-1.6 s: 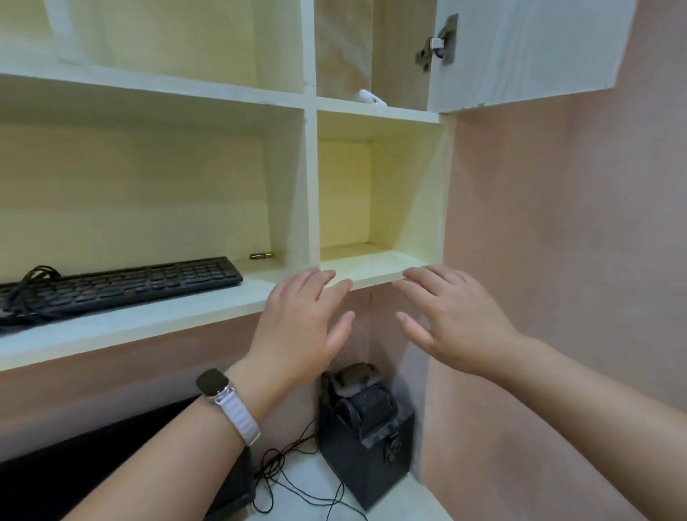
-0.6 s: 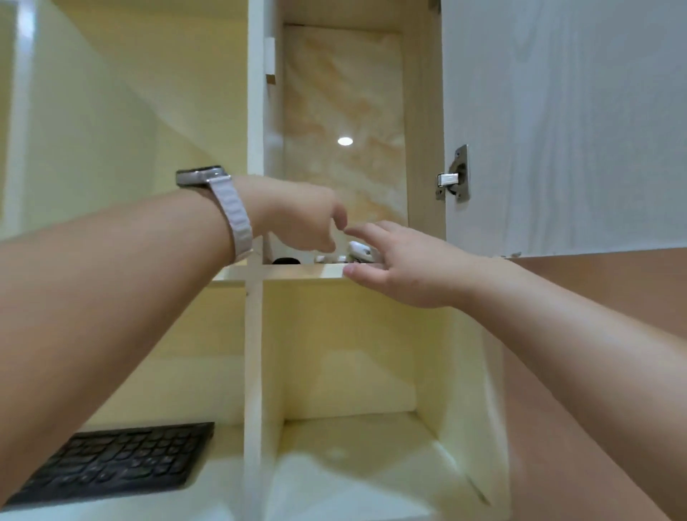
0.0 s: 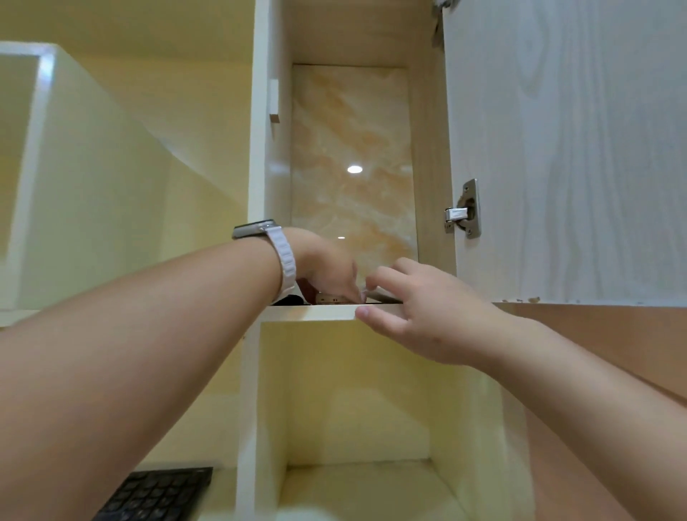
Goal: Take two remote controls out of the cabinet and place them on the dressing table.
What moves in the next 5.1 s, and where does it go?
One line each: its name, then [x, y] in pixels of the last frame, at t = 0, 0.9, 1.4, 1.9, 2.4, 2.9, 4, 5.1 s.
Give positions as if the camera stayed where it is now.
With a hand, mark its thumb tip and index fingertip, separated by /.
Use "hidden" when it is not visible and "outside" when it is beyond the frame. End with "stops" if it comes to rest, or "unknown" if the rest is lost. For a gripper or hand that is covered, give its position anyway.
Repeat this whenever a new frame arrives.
white remote with red face: [331, 298] [332, 276] [312, 322] [290, 426] outside hidden hidden hidden
white remote with exposed batteries: [380, 295] [420, 284] [428, 348] [422, 435] hidden hidden hidden hidden
left hand: [368, 296]/[346, 294] [314, 310]/[312, 284] [316, 357]/[295, 312] [333, 470]/[306, 449] unknown
right hand: [358, 308]/[360, 288] [454, 332]/[450, 300] [438, 394]/[452, 399] [411, 506]/[408, 501] unknown

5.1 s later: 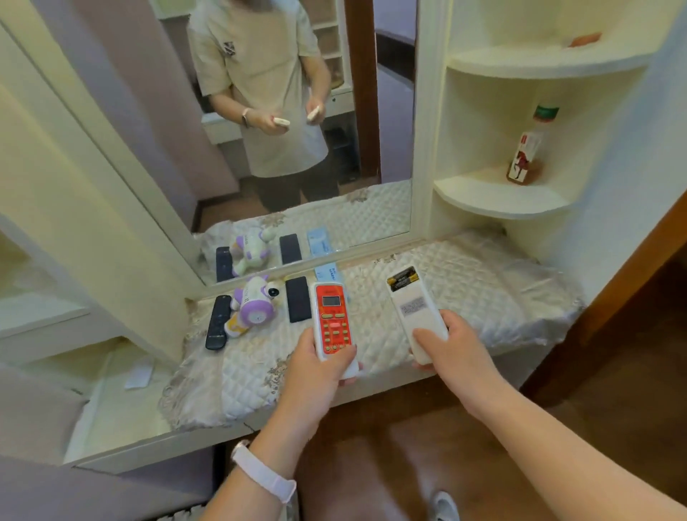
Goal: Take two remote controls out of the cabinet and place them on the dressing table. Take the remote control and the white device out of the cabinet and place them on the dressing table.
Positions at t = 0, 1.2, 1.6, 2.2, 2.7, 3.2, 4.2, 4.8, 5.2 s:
white remote with red face: [335, 327] [369, 290] [365, 292] [356, 289] [353, 281] [353, 281] hidden hidden hidden
white remote with exposed batteries: [418, 313] [398, 273] [384, 279] [379, 285] [376, 276] [376, 276] hidden hidden hidden
left hand: [354, 342]/[343, 325] [370, 272]/[364, 267] [367, 271]/[362, 271] [370, 275]/[362, 268] [360, 275]/[343, 273] [327, 386]/[299, 384] unknown
right hand: [417, 329]/[414, 320] [395, 263]/[391, 264] [380, 269]/[377, 267] [391, 268]/[389, 268] [365, 266]/[355, 265] [339, 358]/[314, 354] unknown

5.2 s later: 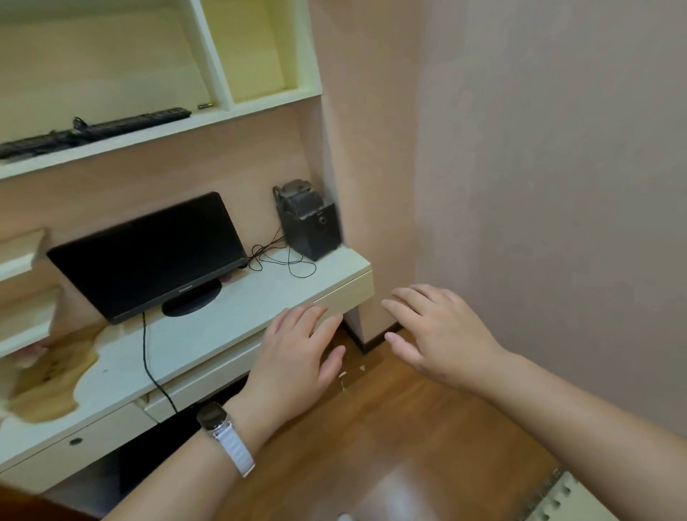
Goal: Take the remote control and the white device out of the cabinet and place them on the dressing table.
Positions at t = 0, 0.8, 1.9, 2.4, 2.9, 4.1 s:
left hand: [338, 348]/[334, 319] [278, 225]/[279, 216] [276, 69]/[269, 57] outside outside outside
right hand: [390, 335]/[392, 308] [301, 216]/[307, 208] [293, 50]/[292, 41] outside outside outside

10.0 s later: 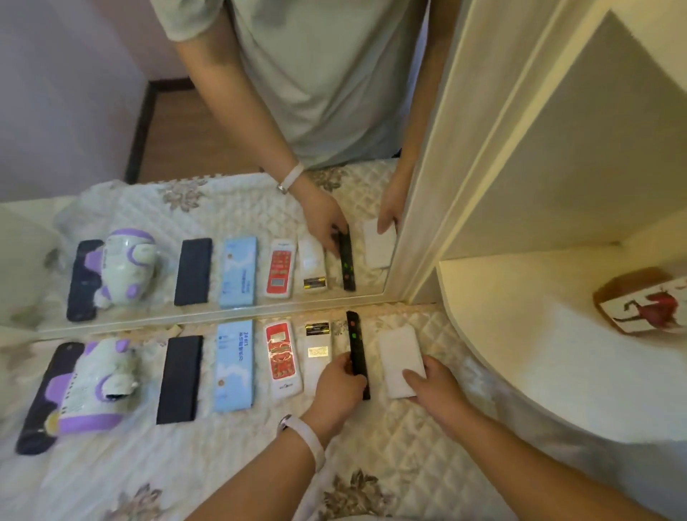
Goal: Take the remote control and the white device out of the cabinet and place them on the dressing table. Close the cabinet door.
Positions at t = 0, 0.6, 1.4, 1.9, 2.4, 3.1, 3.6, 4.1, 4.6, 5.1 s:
black remote with colored buttons: [357, 353] [357, 370] hidden hidden hidden hidden hidden hidden hidden hidden
left hand: [359, 381]/[362, 359] [336, 414]/[325, 383] outside unknown
right hand: [406, 371]/[406, 358] [386, 375]/[386, 352] outside unknown

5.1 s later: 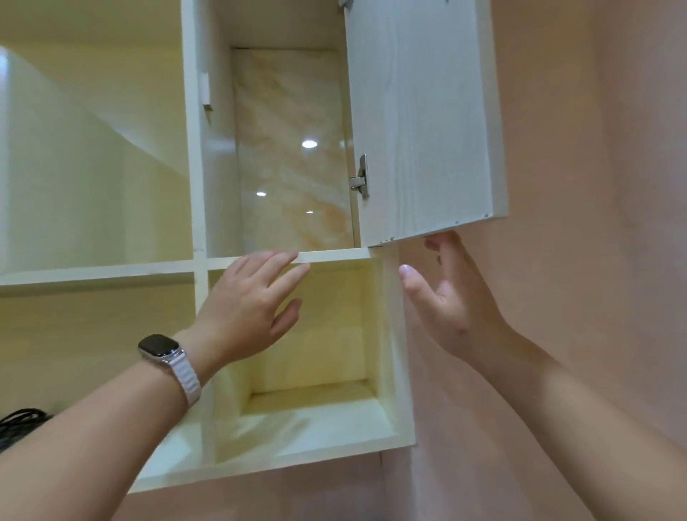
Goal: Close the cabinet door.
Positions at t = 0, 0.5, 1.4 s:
white cabinet door: [425, 113] [304, 161] [239, 194]
left hand: [296, 299]/[298, 267] [264, 313]/[278, 284] [259, 307]/[271, 286]
right hand: [405, 267]/[410, 229] [352, 277]/[371, 230] [309, 286]/[301, 236]

